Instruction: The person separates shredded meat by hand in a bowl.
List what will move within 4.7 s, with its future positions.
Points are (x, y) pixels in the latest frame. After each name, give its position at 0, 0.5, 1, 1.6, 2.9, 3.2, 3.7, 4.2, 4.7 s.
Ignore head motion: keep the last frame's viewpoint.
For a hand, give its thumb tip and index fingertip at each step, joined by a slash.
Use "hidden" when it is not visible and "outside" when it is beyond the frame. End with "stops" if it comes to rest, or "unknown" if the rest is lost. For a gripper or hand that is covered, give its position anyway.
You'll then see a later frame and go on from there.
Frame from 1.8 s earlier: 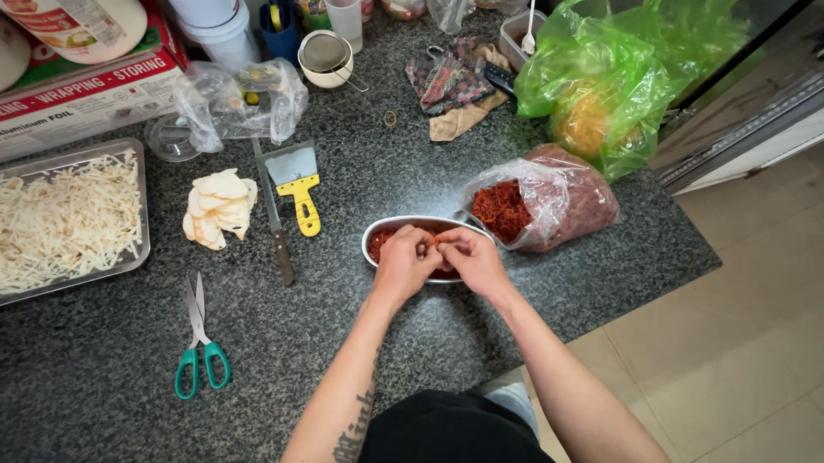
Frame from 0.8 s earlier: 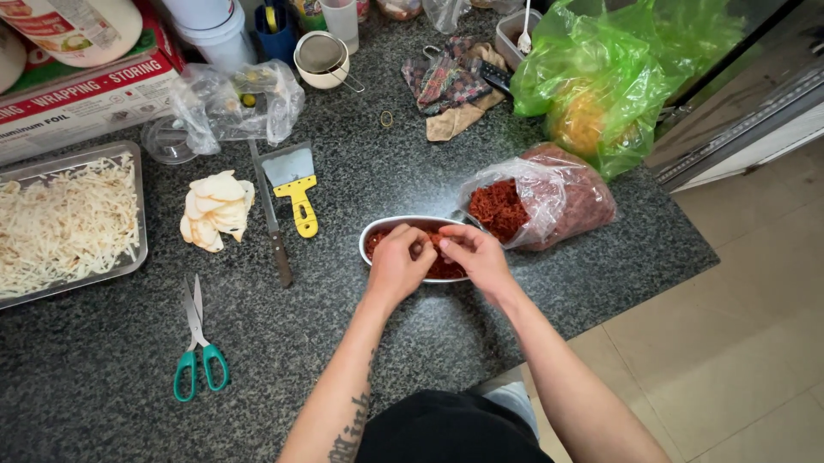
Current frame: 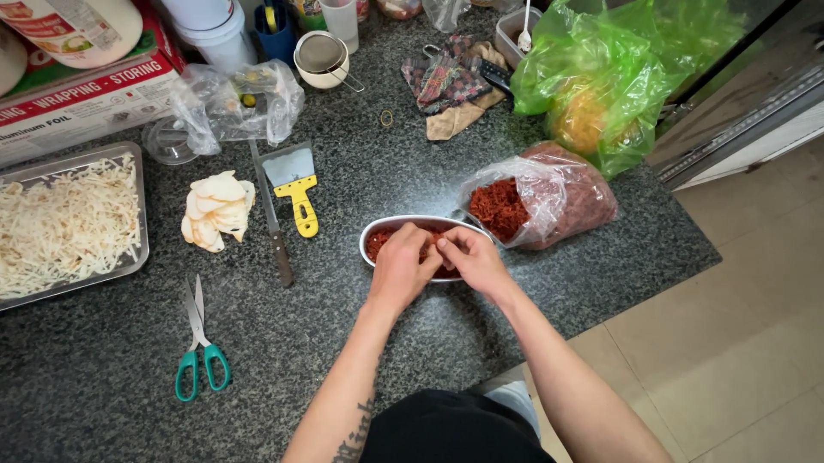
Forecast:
right hand: (440, 243)/(437, 245) (442, 242)/(436, 242) (437, 253)/(434, 248) (434, 251)/(432, 245) (446, 240)/(443, 225) (441, 237)/(435, 240) (442, 245)/(437, 252) (446, 239)/(441, 236) (450, 235)/(444, 228)

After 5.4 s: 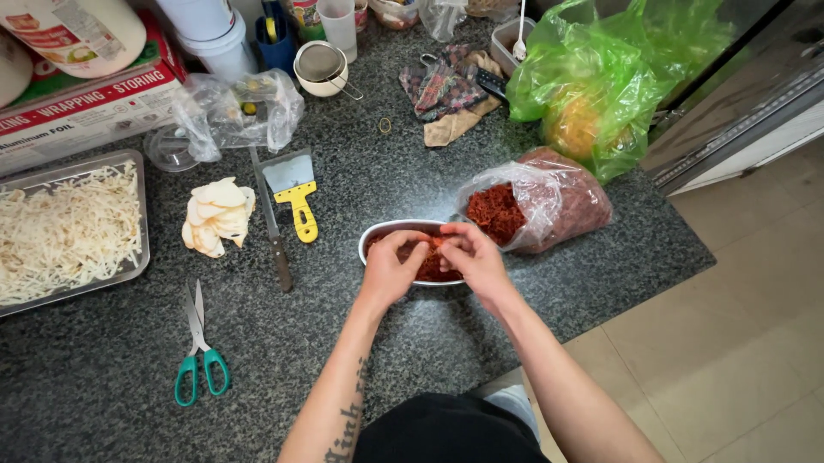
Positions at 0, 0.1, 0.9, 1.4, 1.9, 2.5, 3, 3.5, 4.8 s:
left hand: (426, 249)/(429, 243) (429, 250)/(430, 244) (430, 249)/(431, 243) (435, 253)/(433, 248) (427, 256)/(426, 251) (433, 257)/(430, 253) (419, 257)/(416, 254) (433, 259)/(432, 253) (400, 250)/(405, 245)
right hand: (443, 248)/(443, 231) (442, 249)/(442, 236) (442, 247)/(439, 243) (439, 246)/(435, 249) (438, 251)/(435, 260) (440, 250)/(436, 254) (444, 255)/(438, 261) (438, 255)/(436, 264) (463, 248)/(453, 241)

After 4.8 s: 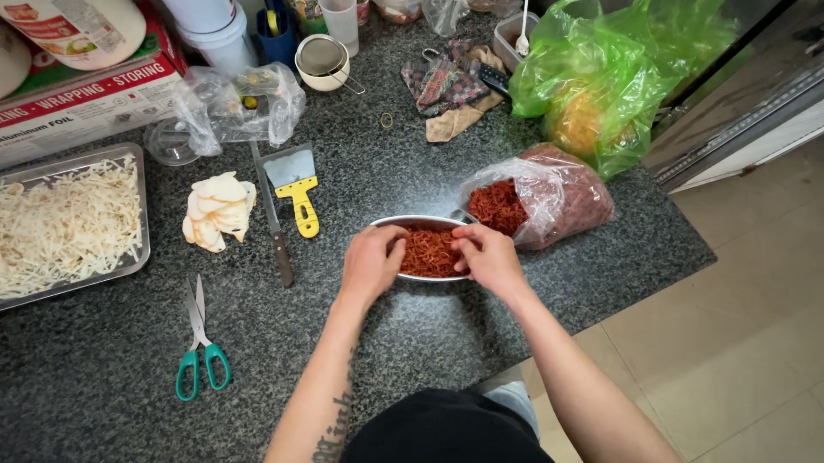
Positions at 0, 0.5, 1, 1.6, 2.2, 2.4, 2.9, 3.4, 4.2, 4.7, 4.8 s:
clump of red shredded meat: hidden hidden hidden (491, 192) (518, 180) (524, 180) (532, 181) (480, 213) (433, 238) stops
left hand: (401, 245)/(405, 240) (403, 242)/(408, 240) (410, 247)/(409, 221) (416, 244)/(411, 231) (415, 244)/(410, 232) (430, 237)/(435, 224) (481, 219)/(487, 189) (469, 223)/(469, 212) (421, 240)/(425, 228) stops
right hand: (464, 243)/(454, 237) (463, 252)/(445, 238) (492, 200)/(490, 184) (495, 200)/(496, 192) (527, 174)/(519, 164) (531, 167)/(523, 160) (541, 171)/(530, 163) (487, 206)/(478, 195) (439, 236)/(440, 228) (438, 243)/(435, 241) (443, 238)/(438, 238)

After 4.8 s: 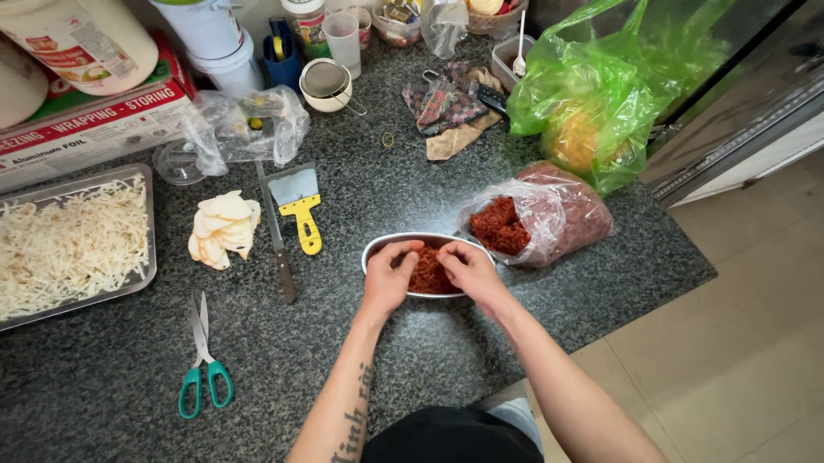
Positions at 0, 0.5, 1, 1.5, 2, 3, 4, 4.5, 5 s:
clump of red shredded meat: (431, 257) (432, 258) (431, 258) (430, 256) (431, 256) (436, 255) (447, 263) stops
left hand: (415, 258)/(420, 246) (417, 253)/(420, 253) (429, 262)/(427, 256) (426, 259)/(425, 254) (428, 262)/(426, 255) (416, 260)/(422, 258) (443, 267)/(435, 254) (417, 253)/(419, 252) (438, 268)/(436, 259)
right hand: (441, 256)/(437, 257) (440, 258)/(435, 258) (436, 260)/(434, 260) (432, 264)/(432, 261) (436, 263)/(433, 263) (445, 251)/(440, 251) (462, 232)/(441, 237) (449, 245)/(435, 252) (446, 246)/(430, 246)

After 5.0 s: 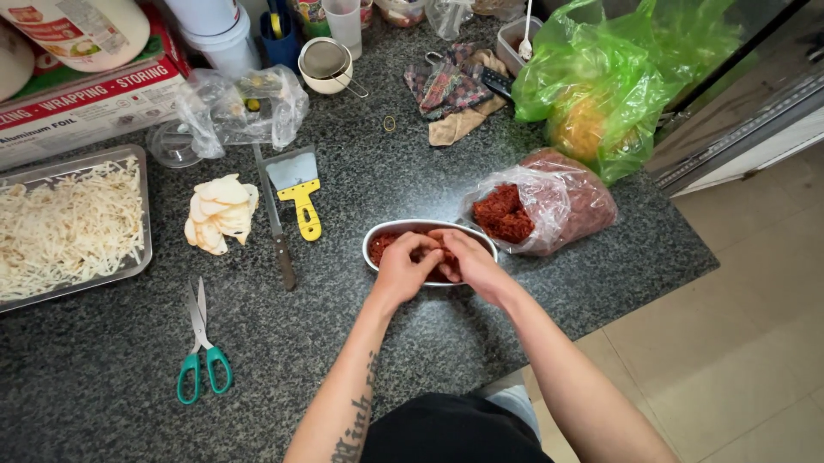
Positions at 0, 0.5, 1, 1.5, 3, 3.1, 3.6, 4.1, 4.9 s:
left hand: (440, 258)/(438, 249) (420, 242)/(421, 238) (420, 242)/(422, 237) (431, 252)/(435, 245) (430, 254)/(429, 250) stops
right hand: (449, 235)/(432, 236) (462, 239)/(449, 228) (452, 238)/(444, 240) (441, 246)/(437, 253) (436, 255)/(435, 252) (436, 256)/(435, 253) (446, 246)/(442, 247) (447, 242)/(446, 241) (436, 251)/(444, 246)

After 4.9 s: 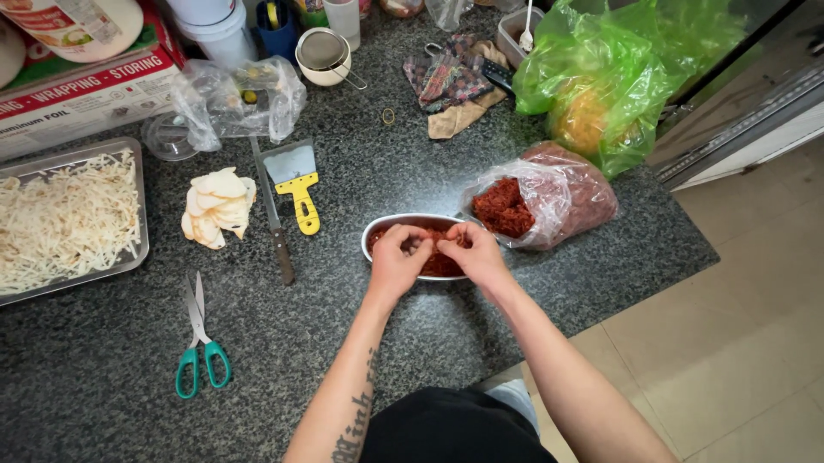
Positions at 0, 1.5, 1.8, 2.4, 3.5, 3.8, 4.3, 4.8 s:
clump of red shredded meat: (435, 240) (435, 242) (435, 242) (432, 244) (458, 237) (455, 235) (450, 239) (441, 237)
left hand: (429, 245)/(427, 240) (434, 248)/(431, 243) (432, 249)/(430, 244) (431, 252)/(429, 252) (410, 232)/(416, 241) (413, 233)/(416, 238) (428, 241)/(428, 236) (432, 243)/(436, 236)
right hand: (437, 244)/(444, 238) (438, 248)/(437, 243) (437, 250)/(435, 246) (437, 252)/(434, 246) (466, 226)/(459, 230) (466, 228)/(455, 232) (463, 220)/(450, 220) (451, 242)/(443, 226)

